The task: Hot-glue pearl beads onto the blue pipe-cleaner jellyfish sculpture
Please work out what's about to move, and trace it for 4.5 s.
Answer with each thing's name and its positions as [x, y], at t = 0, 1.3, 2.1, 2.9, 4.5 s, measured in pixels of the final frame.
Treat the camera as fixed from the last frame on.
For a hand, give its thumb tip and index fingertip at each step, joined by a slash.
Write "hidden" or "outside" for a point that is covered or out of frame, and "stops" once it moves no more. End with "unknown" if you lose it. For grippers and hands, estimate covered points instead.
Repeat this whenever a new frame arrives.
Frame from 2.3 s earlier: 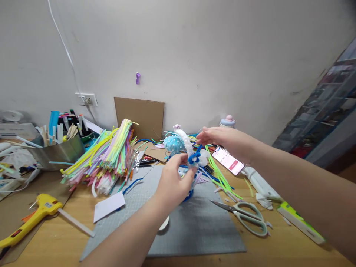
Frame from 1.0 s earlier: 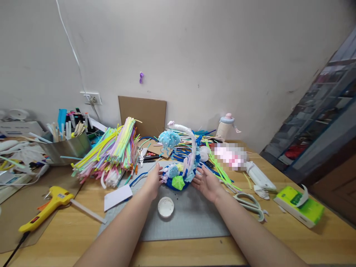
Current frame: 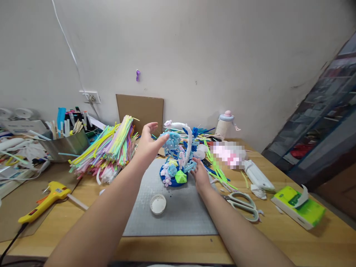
small round white dish of pearls: [158, 205] [158, 205] [158, 205] [149, 172] [152, 166]
left hand: [164, 136]/[155, 125] [142, 142]/[144, 140] [159, 160]/[161, 165] [154, 176]/[153, 165] [165, 166]/[165, 165]

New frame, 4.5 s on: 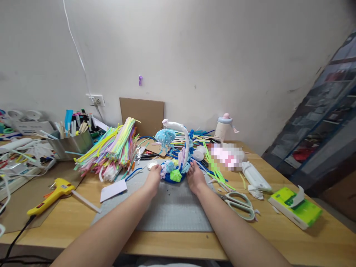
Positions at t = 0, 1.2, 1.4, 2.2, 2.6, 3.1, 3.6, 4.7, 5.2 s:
left hand: [164, 165]/[164, 164] [150, 164]/[157, 164] [148, 162]/[158, 162] [151, 166]/[159, 168] [150, 160]/[160, 161] [154, 165]/[162, 167] [155, 168]/[160, 169] [151, 163]/[158, 164] [153, 160]/[161, 161]

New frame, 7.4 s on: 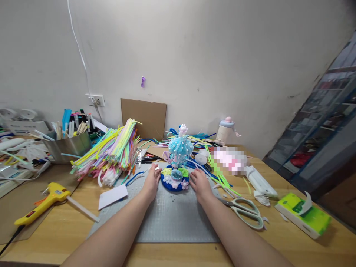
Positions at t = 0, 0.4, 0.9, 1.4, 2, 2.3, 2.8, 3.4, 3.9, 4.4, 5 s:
blue pipe-cleaner jellyfish sculpture: [179, 162] [178, 162] [175, 162] [175, 162] [175, 161] [175, 161] [175, 161] [175, 161] [175, 162] [177, 164] [178, 172]
left hand: [153, 164]/[159, 165] [154, 170]/[159, 172] [152, 170]/[154, 170] [151, 169]/[156, 170] [152, 169]/[155, 170] [152, 169]/[152, 168] [158, 167]/[155, 177] [151, 164]/[157, 168] [158, 167]/[162, 169] [162, 173]/[160, 171] [164, 181]/[164, 181]
right hand: [195, 168]/[194, 166] [194, 168]/[191, 167] [195, 168]/[192, 167] [191, 172]/[188, 171] [199, 175]/[198, 176] [198, 170]/[197, 177] [182, 179]/[188, 195] [197, 174]/[196, 183] [192, 172]/[189, 168] [186, 175]/[184, 172] [185, 177]/[184, 175]

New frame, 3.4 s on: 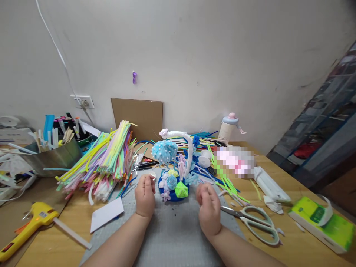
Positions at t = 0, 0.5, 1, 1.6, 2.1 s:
blue pipe-cleaner jellyfish sculpture: [176, 170] [176, 170] [178, 173] [180, 183] [185, 188]
left hand: [148, 177]/[155, 180] [156, 179]/[161, 179] [161, 184]/[159, 181] [164, 196]/[164, 194] [160, 204]/[161, 199]
right hand: [202, 187]/[201, 198] [195, 181]/[192, 176] [189, 187]/[186, 183] stops

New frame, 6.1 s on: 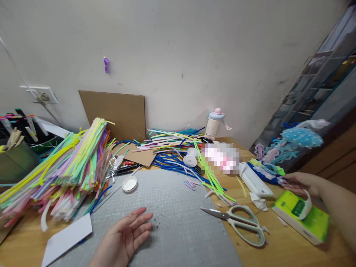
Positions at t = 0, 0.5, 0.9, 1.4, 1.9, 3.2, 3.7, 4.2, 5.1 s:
small round white dish of pearls: [130, 185] [130, 185] [130, 185] [131, 187] [139, 172] stops
white paper card: [68, 239] [68, 239] [68, 239] [70, 237] [78, 234] [20, 258] stops

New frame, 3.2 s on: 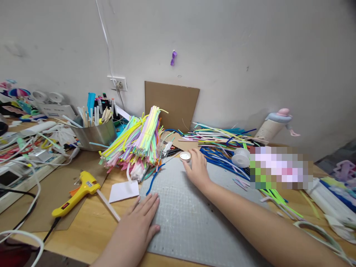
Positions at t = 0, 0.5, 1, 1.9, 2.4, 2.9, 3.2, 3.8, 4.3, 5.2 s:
white paper card: [124, 191] [124, 191] [124, 191] [124, 191] [126, 191] [128, 189] [129, 188] [126, 183] stops
pale green-handled scissors: [314, 237] [314, 237] [314, 237] [314, 237] [314, 237] [314, 237] [314, 237] [314, 237] [300, 231] [336, 235]
left hand: [157, 225]/[162, 200] [139, 200]/[148, 188] [155, 194]/[161, 182] [116, 222]/[118, 221] [128, 192]/[130, 190] [124, 192]/[132, 183] [125, 192]/[132, 184] [189, 207]/[187, 186] [283, 266]/[259, 215] [312, 255]/[273, 209]
right hand: [182, 163]/[185, 152] [126, 235]/[138, 196] [174, 189]/[174, 174] [165, 200]/[171, 179] [148, 211]/[157, 185] [142, 215]/[153, 187] outside [223, 250]/[209, 211] [310, 232]/[294, 214] [345, 239]/[330, 231]

